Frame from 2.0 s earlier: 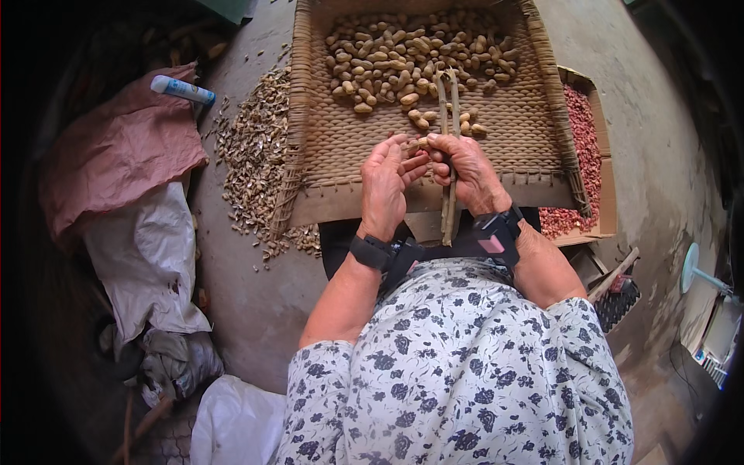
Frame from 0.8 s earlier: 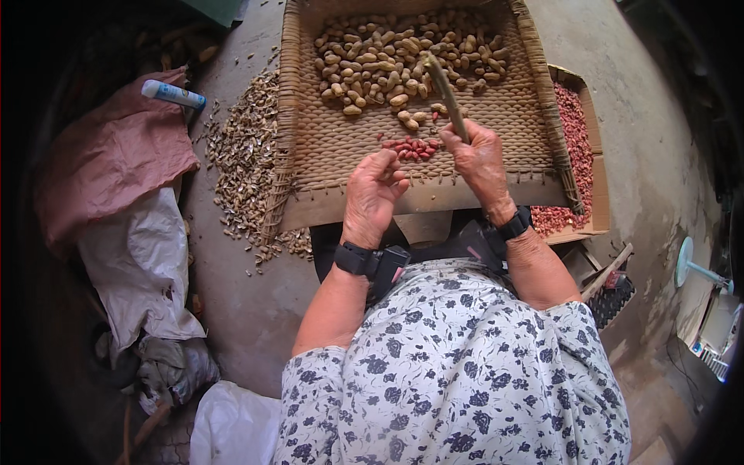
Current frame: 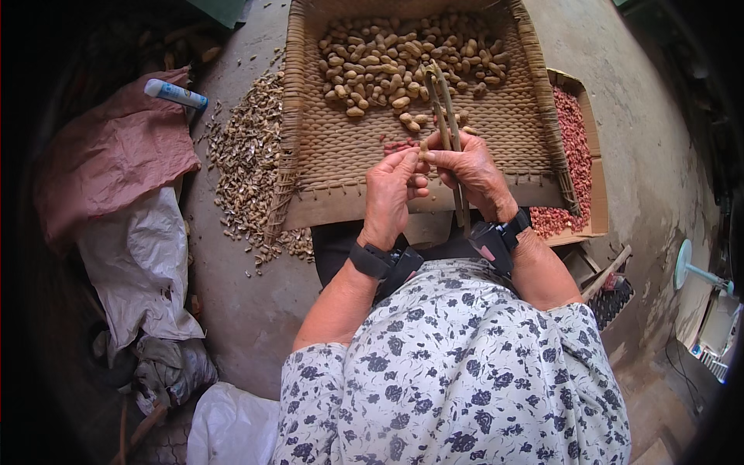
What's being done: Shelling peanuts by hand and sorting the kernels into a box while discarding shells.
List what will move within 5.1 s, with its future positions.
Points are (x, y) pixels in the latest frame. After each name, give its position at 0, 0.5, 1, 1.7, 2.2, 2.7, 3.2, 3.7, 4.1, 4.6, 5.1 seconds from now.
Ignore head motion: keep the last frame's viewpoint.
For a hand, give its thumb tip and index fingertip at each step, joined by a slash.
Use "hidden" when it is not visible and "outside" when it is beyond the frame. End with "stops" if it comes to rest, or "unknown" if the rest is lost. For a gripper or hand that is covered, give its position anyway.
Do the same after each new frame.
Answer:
bent wooden stick tongs: (451, 139) (486, 126) (415, 140) (401, 149) (406, 149) (406, 155) (403, 156) (406, 157) (425, 142) (429, 147) (439, 138)
peanut pod: (423, 152) (404, 156) (400, 147) (406, 157) (412, 157) (416, 156) (417, 156) (412, 155) (415, 163) (417, 169) (404, 155)
left hand: (412, 154)/(421, 152) (398, 156)/(402, 152) (391, 152)/(397, 150) (395, 160)/(397, 155) (404, 164)/(411, 170) (409, 166)/(413, 171) (407, 165)/(413, 171) (405, 160)/(411, 166) (416, 169)/(420, 174) (417, 175)/(419, 155) (403, 153)/(397, 140)
right hand: (426, 153)/(428, 149) (454, 121)/(456, 114) (411, 166)/(420, 140) (409, 169)/(415, 151) (417, 166)/(418, 157) (418, 169)/(417, 166) (412, 175)/(418, 175) (418, 182)/(413, 148) (417, 163)/(416, 151) (419, 164)/(411, 162) (425, 141)/(423, 144)

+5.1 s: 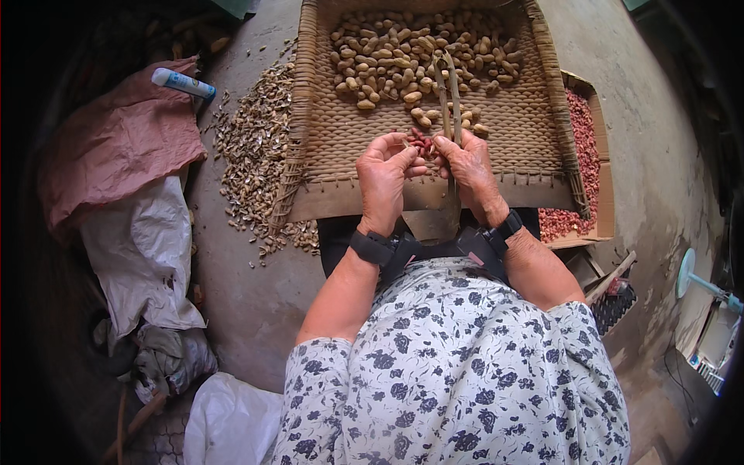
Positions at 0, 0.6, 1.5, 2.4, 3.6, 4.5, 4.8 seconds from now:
bent wooden stick tongs: (452, 134) (485, 111) (439, 136) (426, 151) (422, 158) (444, 140) (444, 140)
peanut pod: (480, 129) (460, 139) (429, 155) stops
left hand: (416, 147)/(410, 134) (398, 142)/(409, 147) (432, 162)/(432, 149) (417, 158)/(423, 154) (421, 164)/(421, 169) (429, 160)/(430, 154) (428, 162)/(429, 156)
right hand: (438, 137)/(435, 140) (468, 126)/(469, 125) (443, 157)/(440, 145) (433, 167)/(431, 155) (430, 173)/(433, 172) (432, 156)/(430, 153) (430, 155)/(425, 153)

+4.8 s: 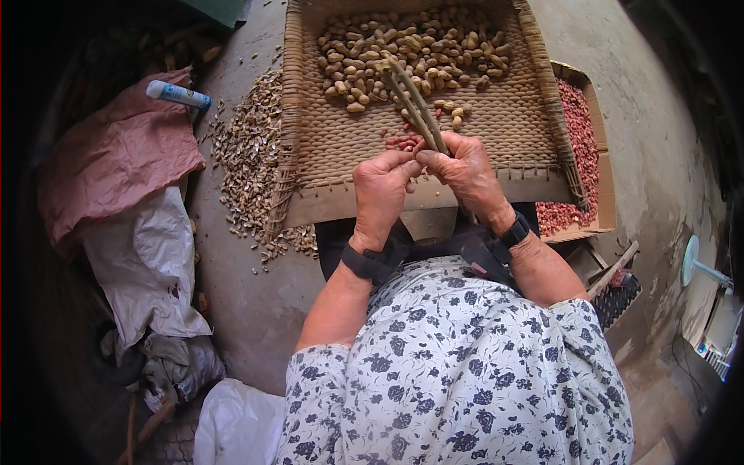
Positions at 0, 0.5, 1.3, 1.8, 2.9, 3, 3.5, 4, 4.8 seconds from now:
bent wooden stick tongs: (434, 138) (438, 136) (465, 105) (457, 108) (424, 143) (418, 150) (418, 150) (418, 155) (416, 159)
peanut pod: (416, 158) (410, 144) hidden hidden hidden hidden hidden hidden hidden
peanut pod: (457, 122) (457, 122) hidden hidden (406, 145) (412, 144) (417, 150) stops
left hand: (419, 161)/(420, 156) (400, 138)/(407, 141) (372, 141)/(382, 142) (386, 141)/(395, 146) (398, 149)/(397, 140) (399, 150)/(397, 141) (411, 162)/(420, 160) (413, 163)/(423, 164) (407, 164)/(412, 167)
right hand: (420, 155)/(416, 152) (420, 136)/(416, 134) (447, 117)/(445, 116) (455, 120)/(455, 106) (424, 159)/(421, 142) (419, 163)/(419, 145) (419, 167)/(421, 152) (419, 169)/(423, 157) (419, 173)/(414, 156)

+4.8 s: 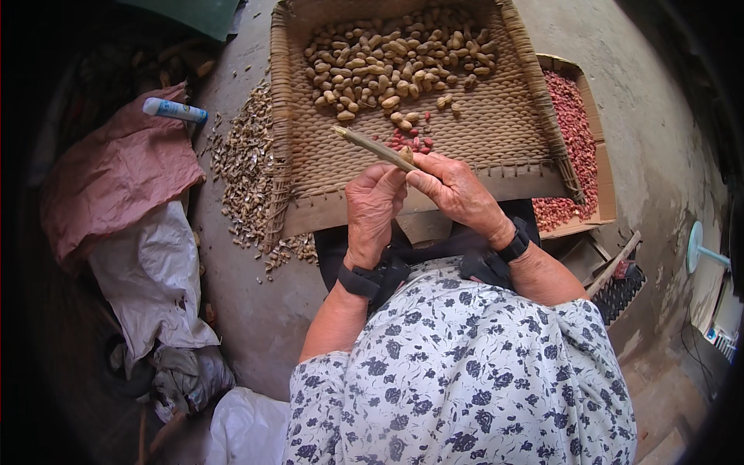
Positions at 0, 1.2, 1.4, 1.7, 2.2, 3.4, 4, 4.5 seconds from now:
bent wooden stick tongs: (405, 164) (423, 149) (420, 149) (427, 142) (445, 136) (458, 111) (471, 102) (428, 135)
peanut pod: (406, 155) (409, 158) (406, 160) (398, 160) (371, 140) hidden hidden hidden
peanut pod: (456, 107) (456, 107) (456, 107) (456, 107) hidden hidden hidden (406, 149)
left hand: (397, 169)/(402, 172) (409, 164)/(413, 165) (408, 165)/(411, 165) (395, 159)/(405, 161) (367, 147)/(366, 143) (263, 159)/(287, 143) (349, 140)/(367, 134) (399, 151)/(405, 146)
right hand: (408, 178)/(403, 161) (415, 166)/(410, 154) (411, 167)/(408, 158) (407, 159)/(407, 156) (424, 144)/(424, 144) (447, 122)/(448, 119) (465, 111)/(466, 106) (413, 152)/(411, 147)

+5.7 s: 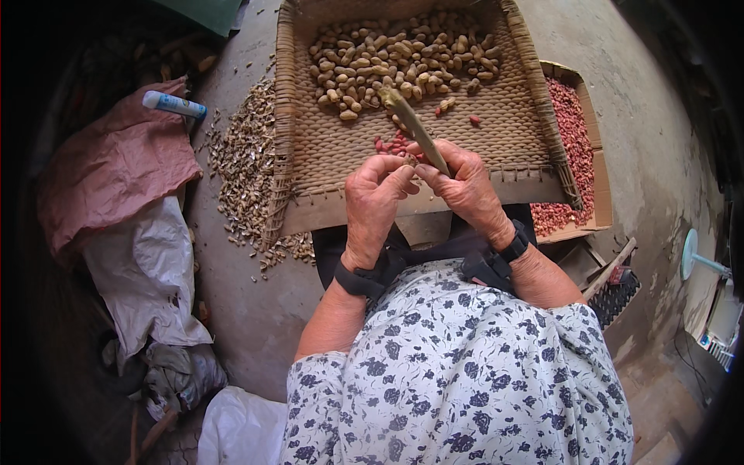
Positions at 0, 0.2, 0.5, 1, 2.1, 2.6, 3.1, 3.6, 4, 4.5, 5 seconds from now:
bent wooden stick tongs: (431, 153) (429, 151) (427, 149) (431, 150) (458, 115) (411, 137) (417, 142) (419, 136) (426, 135) (440, 115) (440, 106)
peanut pod: (413, 165) (415, 170) (409, 167) (403, 160) (348, 149) (384, 154) (396, 166) (384, 147) (349, 132) hidden hidden
left hand: (409, 167)/(410, 163) (410, 166)/(413, 159) (408, 169)/(414, 160) (396, 158)/(409, 153) (355, 151)/(351, 143) (380, 155)/(382, 148) (389, 159)/(391, 155) (381, 153)/(381, 145) (349, 140)/(347, 132) (354, 148)/(369, 155) (396, 152)/(396, 144)
right hand: (417, 170)/(409, 151) (415, 171)/(406, 154) (408, 175)/(409, 161) (406, 173)/(413, 166) (447, 129)/(447, 119) (389, 144)/(391, 149) (399, 160)/(399, 159) (406, 147)/(406, 155) (410, 141)/(411, 149) (427, 122)/(427, 125) (441, 120)/(434, 110)

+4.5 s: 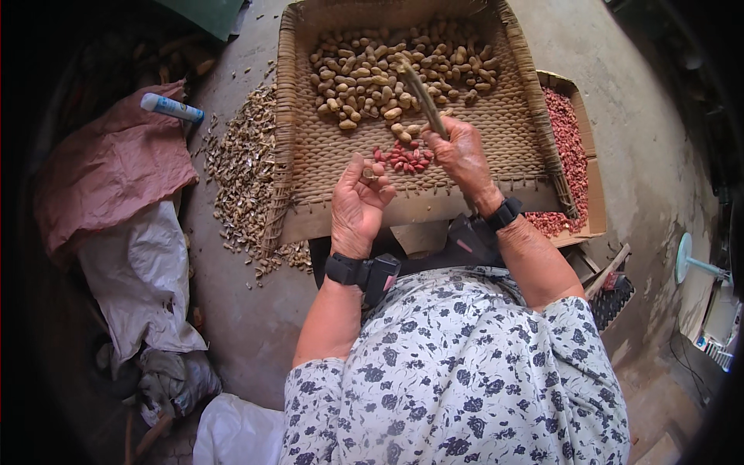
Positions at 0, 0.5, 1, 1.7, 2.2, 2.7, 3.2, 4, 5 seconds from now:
bent wooden stick tongs: (438, 126) (438, 117) (432, 148) (420, 174) (418, 175) (421, 176) stops
peanut pod: hidden hidden (401, 165) (413, 170) (419, 174) (421, 177) (418, 178) (413, 173) (412, 174)
left hand: (353, 157)/(367, 165) (395, 163)/(394, 154) (397, 167)/(402, 159) (408, 180)/(413, 171) (413, 183)/(418, 175) (417, 184)/(422, 176) (415, 184)/(419, 175) (407, 181)/(403, 163) (407, 180)/(400, 165)
right hand: (425, 132)/(425, 135) (439, 130)/(431, 121) (417, 166)/(413, 147) (410, 182)/(414, 155) (409, 185)/(415, 171) (416, 183)/(417, 176) (414, 185)/(415, 167) (409, 190)/(413, 173) (406, 193)/(414, 183)

